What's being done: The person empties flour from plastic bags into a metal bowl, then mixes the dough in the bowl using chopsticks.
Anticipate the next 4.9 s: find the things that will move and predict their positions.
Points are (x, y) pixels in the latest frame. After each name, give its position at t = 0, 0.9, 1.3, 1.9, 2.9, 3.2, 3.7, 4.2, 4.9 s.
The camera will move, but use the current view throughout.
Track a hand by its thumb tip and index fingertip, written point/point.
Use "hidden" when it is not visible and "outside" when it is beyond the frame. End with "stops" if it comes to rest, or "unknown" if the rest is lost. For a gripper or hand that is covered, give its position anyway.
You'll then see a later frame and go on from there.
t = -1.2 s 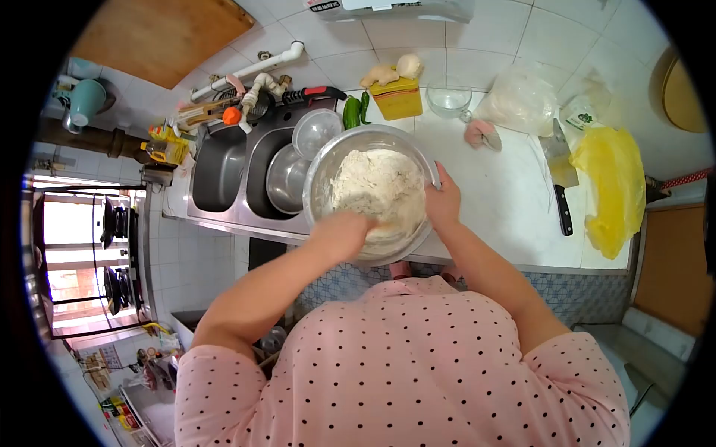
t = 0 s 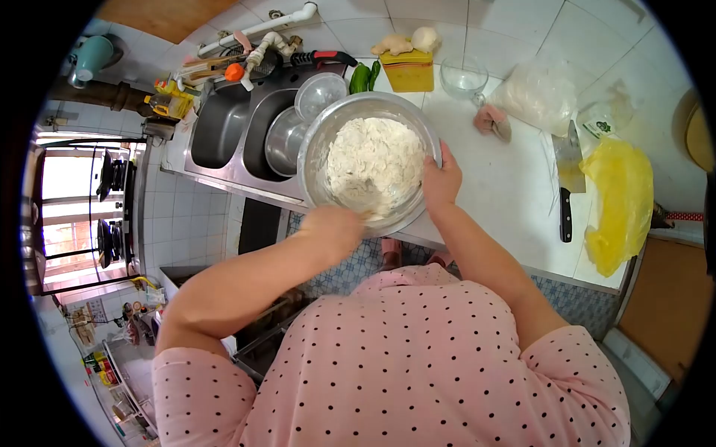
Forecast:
wooden chopsticks: (367, 216) (374, 216) (334, 215) (330, 210) (338, 213) (393, 175) (382, 181) (358, 205) (322, 203)
lump of dough: (375, 163) (367, 161) (369, 161) (360, 154) (359, 160) (360, 150) (362, 147) (362, 154) (355, 162)
left hand: (343, 233)/(341, 236) (347, 245)/(359, 229) (304, 236)/(305, 234) (301, 236)/(318, 220) (312, 229)/(312, 230) (373, 200)/(378, 187) (353, 205)/(363, 194) (331, 212)/(345, 202) (296, 203)/(298, 204)
right hand: (429, 158)/(440, 141) (429, 159)/(441, 143) (430, 157)/(441, 142) (434, 154)/(445, 139) (427, 134)/(437, 121) (426, 144)/(437, 132) (427, 146)/(437, 133) (427, 145)/(436, 134) (424, 129)/(434, 119)

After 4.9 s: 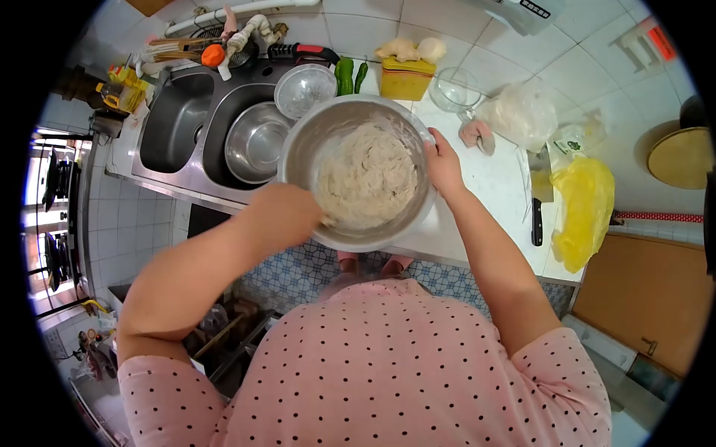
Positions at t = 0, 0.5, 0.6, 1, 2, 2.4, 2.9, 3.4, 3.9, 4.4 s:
large metal mixing bowl: (358, 172) (353, 168) (353, 170) (357, 163) (353, 169) (355, 168) (359, 164) (373, 159) (377, 156) (381, 153)
wooden chopsticks: (328, 221) (378, 224) (325, 227) (393, 185) (330, 103) (396, 105) (391, 93) (337, 207) (324, 162) (361, 159)
lump of dough: (367, 175) (367, 172) (368, 175) (368, 164) (366, 173) (378, 170) (380, 167) (389, 167) (383, 158) (392, 156)
left hand: (298, 221)/(297, 222) (351, 252)/(357, 240) (300, 246)/(306, 238) (363, 216)/(367, 210) (300, 86)/(303, 83) (384, 83)/(380, 81) (381, 71)/(374, 70) (301, 213)/(304, 210) (296, 173)/(307, 165) (336, 168)/(338, 164)
right hand: (425, 142)/(432, 132) (425, 151)/(428, 141) (426, 149)/(428, 138) (430, 153)/(432, 143) (426, 156)/(429, 144) (427, 154)/(430, 142) (430, 151)/(431, 137) (444, 150)/(445, 140) (449, 151)/(450, 141) (451, 151)/(452, 139)

